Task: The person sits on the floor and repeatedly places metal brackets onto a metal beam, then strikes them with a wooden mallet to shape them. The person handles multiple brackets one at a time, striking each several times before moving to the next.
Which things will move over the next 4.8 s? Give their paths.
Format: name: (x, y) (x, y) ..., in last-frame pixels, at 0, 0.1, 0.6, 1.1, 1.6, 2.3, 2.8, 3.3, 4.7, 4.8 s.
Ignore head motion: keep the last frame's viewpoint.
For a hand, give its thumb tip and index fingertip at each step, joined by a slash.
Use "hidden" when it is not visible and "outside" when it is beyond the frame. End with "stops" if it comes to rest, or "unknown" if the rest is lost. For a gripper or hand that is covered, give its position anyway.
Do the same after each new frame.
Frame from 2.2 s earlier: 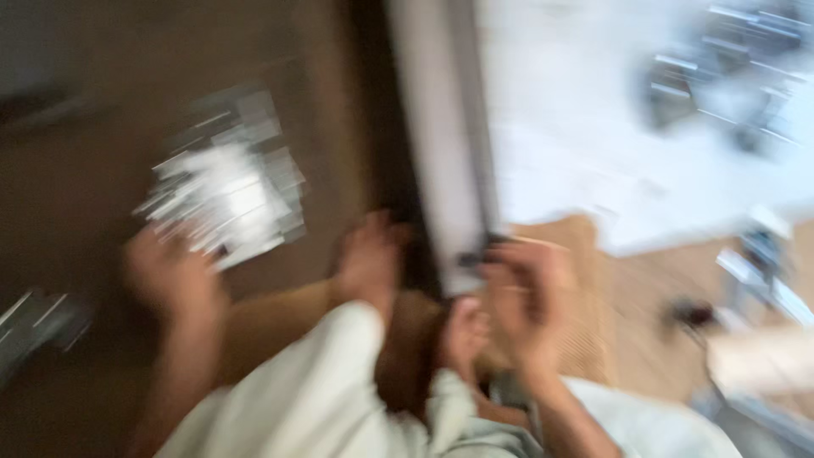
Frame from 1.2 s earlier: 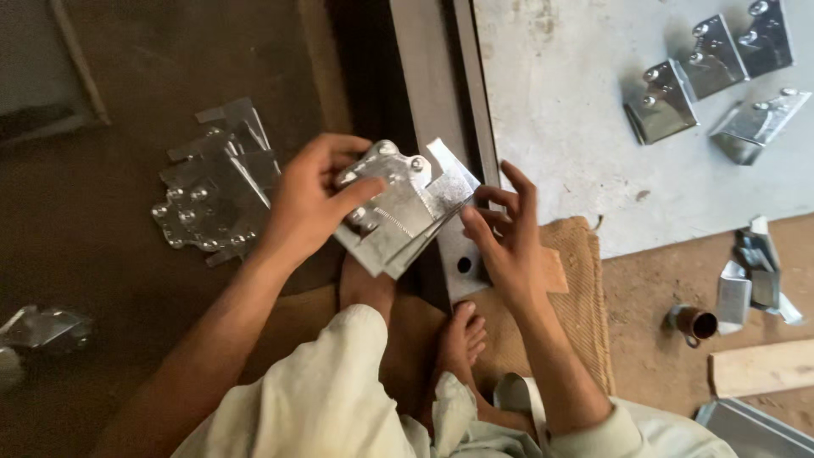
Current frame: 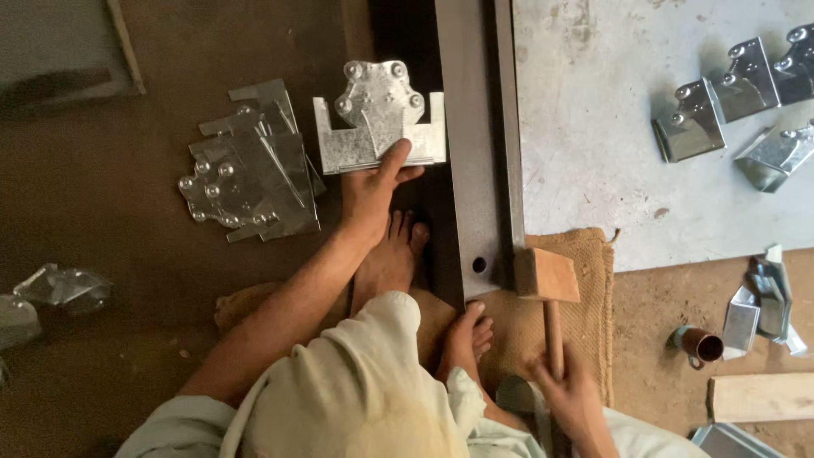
wooden mallet: (548, 286) (551, 286) (611, 184) (632, 174) (606, 151) (525, 234) (592, 193) (525, 184) (503, 221) (504, 221)
shiny embossed metal bracket: (379, 121) (394, 123) (399, 128) (398, 133) (394, 133) (413, 199) (415, 202) (410, 204) (337, 193) (337, 193)
shiny embossed metal bracket: (379, 127) (394, 128) (400, 135) (400, 140) (397, 140) (414, 204) (418, 207) (413, 209) hidden hidden
left hand: (403, 145)/(402, 129) (410, 153)/(409, 132) (416, 154)/(412, 134) (414, 153)/(406, 133) (414, 158)/(408, 135) (433, 173)/(439, 153) (438, 174)/(442, 147) (430, 179)/(433, 152) (348, 225)/(299, 147) (349, 226)/(309, 152)
right hand: (527, 355)/(543, 356) (534, 362)/(534, 366) (548, 324)/(540, 321) (531, 272)/(516, 288) (539, 250)/(520, 269) (513, 354)/(513, 359) (529, 315)/(525, 317) (512, 301)/(499, 316) (487, 313)/(495, 324) (487, 313)/(494, 323)

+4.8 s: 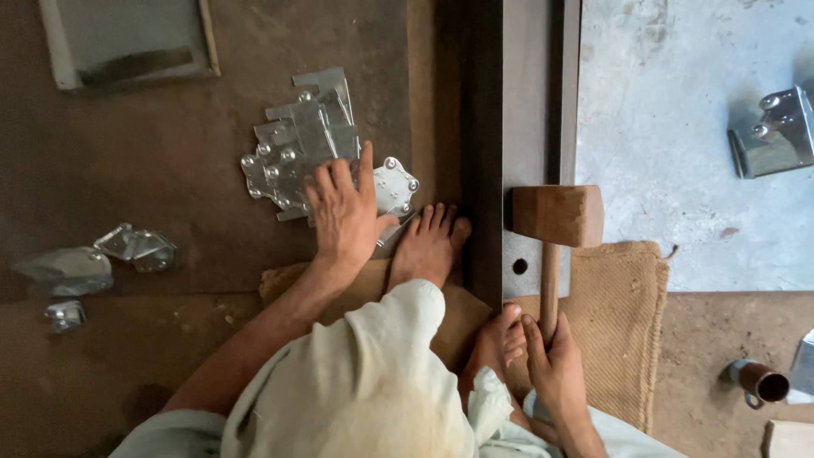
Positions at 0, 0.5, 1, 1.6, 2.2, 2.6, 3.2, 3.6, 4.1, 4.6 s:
wooden mallet: (553, 228) (553, 229) (569, 220) (536, 207) (718, 123) (562, 100) (569, 151) (605, 233) (618, 235) (618, 235)
shiny embossed metal bracket: (390, 188) (384, 160) (440, 109) (499, 138) (501, 145) (499, 143) (497, 144) (503, 164) (493, 178) (512, 159)
left hand: (396, 220)/(366, 145) (373, 143)/(363, 125) (415, 97)/(410, 80) (473, 145)/(475, 146) (468, 145)/(472, 143) (474, 142)/(474, 139) (473, 145)/(469, 141) (470, 166)/(468, 162) (477, 174)/(473, 151) (491, 112)/(494, 68)
right hand: (527, 320)/(534, 332) (525, 322)/(532, 334) (536, 328)/(536, 341) (528, 339)/(552, 352) (574, 269)/(572, 274) (554, 251)/(556, 258) (559, 302)/(562, 308) (592, 339)/(602, 355) (508, 173)/(539, 124) (484, 194)/(533, 126)

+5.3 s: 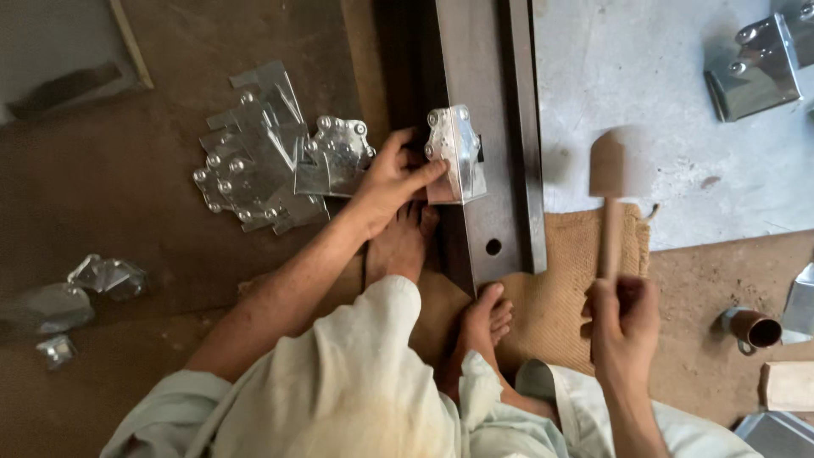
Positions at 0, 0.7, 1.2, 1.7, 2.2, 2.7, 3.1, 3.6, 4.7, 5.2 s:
wooden mallet: (618, 178) (563, 207) (560, 253) (781, 379) (626, 188) (565, 228) (565, 228) (565, 228) (611, 81) (531, 116)
shiny embossed metal bracket: (454, 156) (460, 156) (474, 174) (458, 173) (461, 170) (456, 168) (496, 170) (734, 154) stops
shiny embossed metal bracket: (332, 158) (332, 158) (332, 158) (332, 158) (332, 158) (332, 158) (350, 168) (435, 125) (454, 120) (451, 122)
left hand: (444, 160)/(429, 126) (458, 175)/(405, 135) (467, 131)/(510, 129) (451, 144)/(440, 125) (452, 143)/(430, 104) (364, 182)/(272, 140) (337, 170)/(321, 171) (398, 136)/(407, 120) (427, 119)/(425, 113) (429, 127)/(427, 117)
right hand: (598, 286)/(606, 289) (538, 295)/(557, 301) (547, 343)/(554, 339) (716, 386)/(678, 362) (564, 282)/(547, 298) (535, 234)/(562, 194) (563, 158)/(577, 122) (630, 263)/(636, 264) (537, 258)/(538, 256) (530, 285)/(533, 280)

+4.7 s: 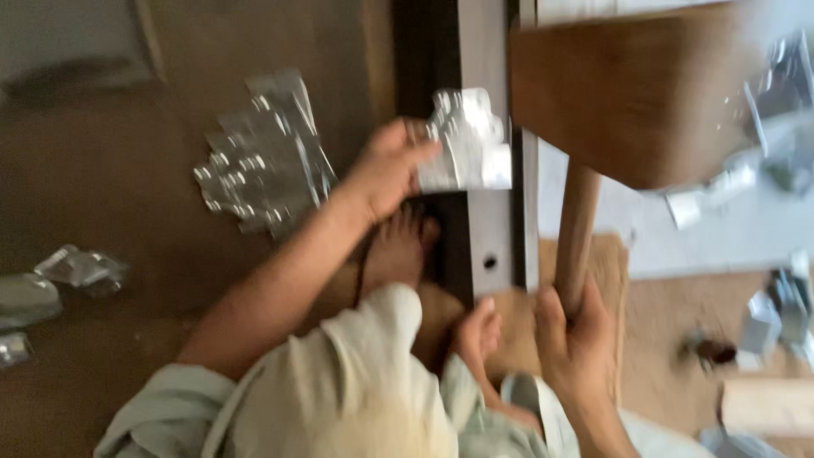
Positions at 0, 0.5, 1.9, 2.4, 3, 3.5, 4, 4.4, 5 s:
wooden mallet: (617, 121) (534, 145) (587, 233) (587, 233) (775, 257) (583, 169) (530, 224) (535, 275) outside
shiny embossed metal bracket: (464, 142) (463, 146) (462, 182) (472, 189) (469, 190) (470, 190) (463, 182) (506, 187) (468, 201)
left hand: (438, 140)/(436, 134) (438, 147)/(436, 138) (443, 142)/(439, 107) (439, 153)/(417, 115) (454, 194)/(432, 154) (459, 192)/(435, 148) (455, 200)/(428, 153) (480, 214)/(514, 143) (458, 176)/(447, 155)
right hand: (539, 278)/(538, 276) (526, 304)/(527, 299) (454, 192)/(485, 130) (527, 213)/(574, 186) (639, 344)/(613, 342) (546, 284)/(534, 301) (519, 318)/(517, 325) (526, 369)/(527, 384) (680, 396)/(636, 377)

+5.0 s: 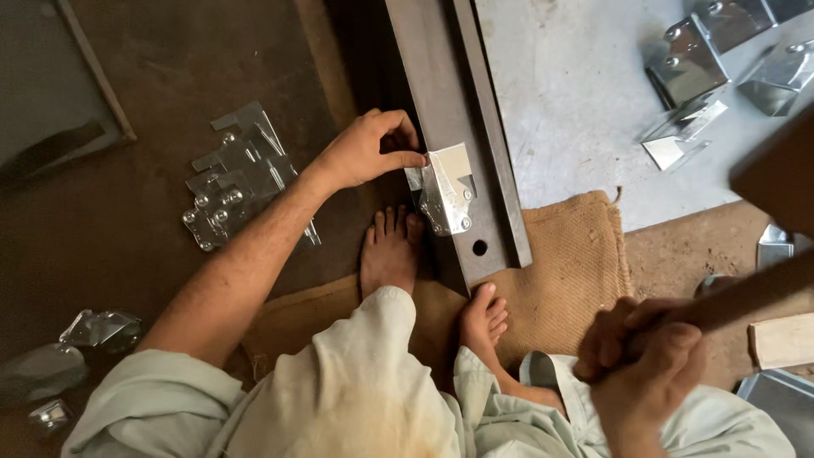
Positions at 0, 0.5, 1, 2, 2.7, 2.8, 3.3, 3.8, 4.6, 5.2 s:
wooden mallet: (786, 204) (578, 193) (546, 256) (539, 240) (539, 240) (539, 240) (539, 240) (549, 250) (615, 108) (530, 104)
shiny embossed metal bracket: (443, 187) (443, 189) (436, 191) (767, 72) stops
small stack of shiny metal brackets: hidden hidden (251, 204) (245, 198) (406, 199) (421, 182) (388, 176) (362, 127) (371, 127) (370, 131)
left hand: (424, 165)/(411, 146) (426, 172)/(404, 140) (437, 172)/(388, 143) (304, 211)/(202, 203) (388, 193)/(364, 136) (388, 188)/(339, 142) (396, 212)/(386, 184) (388, 147)/(383, 128) (393, 145)/(395, 126) (392, 145)/(382, 119)
right hand: (672, 336)/(629, 327) (539, 289)/(537, 294) (549, 339)/(558, 338) unknown

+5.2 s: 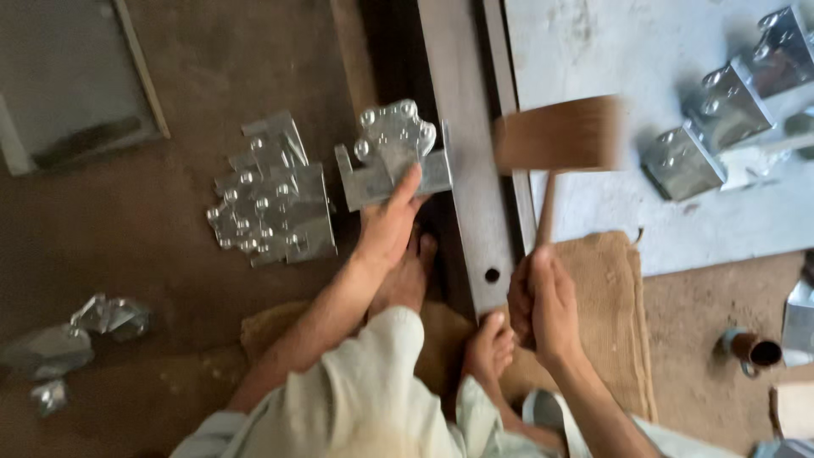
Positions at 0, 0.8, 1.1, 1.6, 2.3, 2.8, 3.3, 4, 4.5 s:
wooden mallet: (557, 148) (530, 245) (557, 224) (702, 242) (652, 198) (530, 209) (467, 208) (499, 262) (589, 187)
small stack of shiny metal brackets: (394, 158) (418, 200) (419, 211) (415, 207) (412, 211) (421, 191) (426, 186) (449, 184) (453, 184)
left hand: (414, 172)/(407, 146) (429, 195)/(416, 180) (433, 192)/(428, 173) (434, 186)/(436, 162) (430, 188)/(432, 166) (422, 179)/(418, 163) (417, 212)/(419, 196) (424, 193)/(424, 185) (428, 189)/(428, 183)
right hand: (529, 258)/(520, 285) (526, 341)/(523, 358) (570, 327)/(544, 350) (584, 366)/(564, 352) (553, 294)/(533, 319) (534, 311)/(527, 335) (494, 307)/(514, 312) (520, 363)/(539, 372) (573, 357)/(559, 357)

